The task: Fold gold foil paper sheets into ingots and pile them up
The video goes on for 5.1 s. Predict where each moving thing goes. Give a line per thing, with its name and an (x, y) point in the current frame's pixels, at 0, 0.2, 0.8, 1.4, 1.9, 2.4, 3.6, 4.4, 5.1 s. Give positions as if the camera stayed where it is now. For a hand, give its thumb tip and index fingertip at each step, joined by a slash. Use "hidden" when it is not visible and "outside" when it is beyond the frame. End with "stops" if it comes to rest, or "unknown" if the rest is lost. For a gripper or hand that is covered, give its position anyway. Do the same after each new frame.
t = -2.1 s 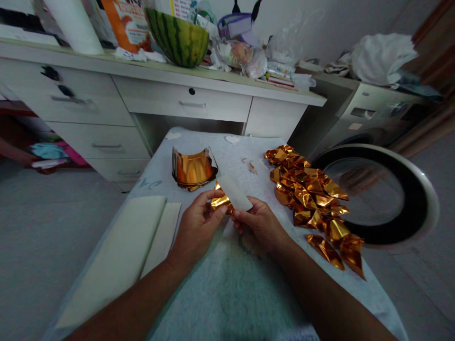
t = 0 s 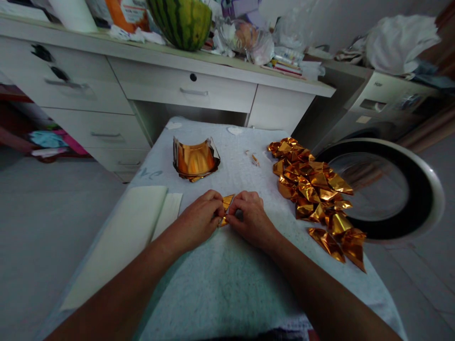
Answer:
left hand: (218, 218)/(222, 222) (219, 218)/(221, 224) (223, 221)/(221, 224) (220, 217)/(222, 223) (224, 221)/(222, 223) (225, 220)/(228, 218) (225, 218)/(229, 219) (224, 218)/(225, 189) (216, 198)/(223, 200)
right hand: (229, 217)/(230, 218) (228, 217)/(229, 218) (229, 215)/(229, 217) (228, 217)/(230, 216) (229, 216)/(231, 216) (228, 216)/(236, 207) (239, 199)/(232, 192) (240, 201)/(240, 200) (239, 213)/(236, 215)

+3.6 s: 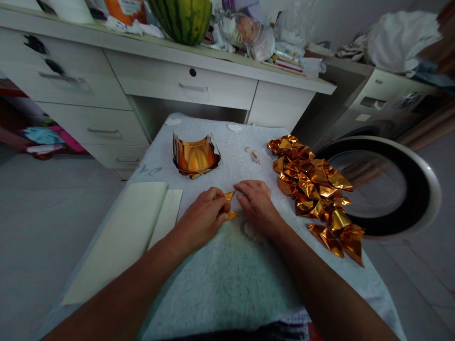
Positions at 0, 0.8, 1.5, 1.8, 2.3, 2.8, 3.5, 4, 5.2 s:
left hand: (225, 215)/(229, 216) (225, 214)/(225, 185) (217, 195)/(224, 196) (214, 200)/(222, 196) (216, 199)/(221, 204) (213, 206)/(218, 206) (216, 208)/(220, 212) (210, 213)/(219, 215) (221, 218)/(220, 223)
right hand: (240, 196)/(233, 189) (241, 198)/(240, 197) (240, 209)/(237, 211) (237, 212)/(234, 216) (232, 210)/(219, 205) (236, 212)/(223, 198) (235, 222)/(230, 221) (230, 228)/(230, 223) (232, 217)/(232, 215)

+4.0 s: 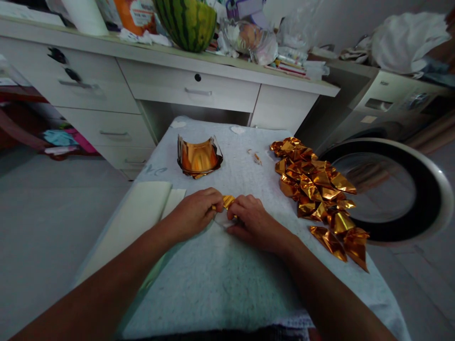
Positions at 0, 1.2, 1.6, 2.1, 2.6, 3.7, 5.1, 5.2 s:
left hand: (211, 213)/(220, 215) (222, 218)/(221, 223) (221, 217)/(222, 221) (222, 217)/(222, 222) (219, 217)/(226, 218) (221, 218)/(227, 217) (215, 219)/(224, 218) (217, 219)/(224, 217)
right hand: (230, 229)/(230, 223) (233, 217)/(233, 215) (244, 216)/(229, 209) (235, 218)/(230, 211) (236, 218)/(230, 213) (226, 218)/(227, 209) (239, 226)/(233, 217) (235, 223)/(233, 220)

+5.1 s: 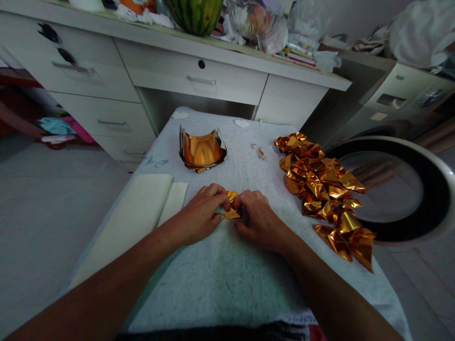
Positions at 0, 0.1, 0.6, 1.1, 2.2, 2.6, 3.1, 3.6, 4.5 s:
left hand: (218, 215)/(227, 214) (220, 214)/(227, 212) (216, 200)/(223, 201) (218, 204)/(223, 206) (225, 210)/(228, 211) (227, 208)/(229, 214) (228, 212)/(228, 216) (226, 207)/(222, 213) (222, 205)/(215, 211)
right hand: (242, 222)/(236, 213) (238, 220)/(236, 216) (232, 218)/(232, 218) (234, 215)/(234, 218) (245, 208)/(241, 213) (247, 208)/(239, 213) (242, 210)/(235, 213) (244, 206)/(243, 209) (240, 202)/(247, 208)

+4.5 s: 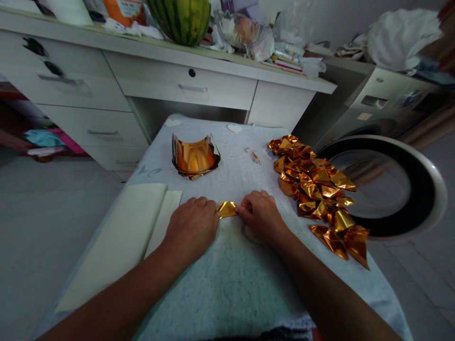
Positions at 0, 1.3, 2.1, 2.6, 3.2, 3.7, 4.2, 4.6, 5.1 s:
left hand: (218, 211)/(212, 218) (224, 219)/(231, 217) (212, 210)/(217, 212) (216, 216)/(211, 218) (217, 214)/(211, 218) (214, 214)/(210, 217) (211, 214)/(210, 217) (212, 214)/(211, 217) (214, 214)/(219, 208)
right hand: (236, 207)/(243, 212) (250, 199)/(244, 195) (230, 212)/(229, 212) (227, 211)/(229, 211) (223, 213)/(229, 209) (228, 210)/(230, 209) (233, 210)/(238, 205) (243, 208)/(243, 204) (238, 211)/(237, 206)

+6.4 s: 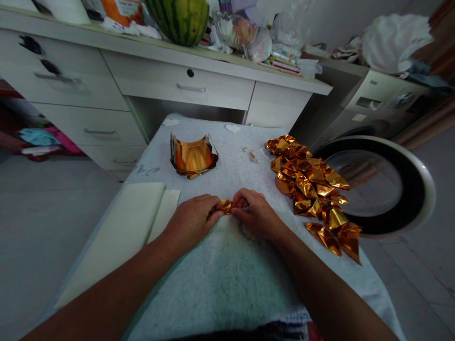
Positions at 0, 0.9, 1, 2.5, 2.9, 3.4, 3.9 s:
left hand: (220, 213)/(218, 215) (217, 212)/(217, 211) (217, 212)/(216, 211) (219, 212)/(223, 216) (222, 212)/(227, 215) (219, 215)/(227, 215) (217, 225)/(224, 223)
right hand: (233, 210)/(234, 207) (233, 209)/(232, 206) (232, 210)/(232, 208) (230, 212)/(229, 212) (224, 214)/(229, 212) (232, 212)/(237, 204) (241, 211)/(236, 199)

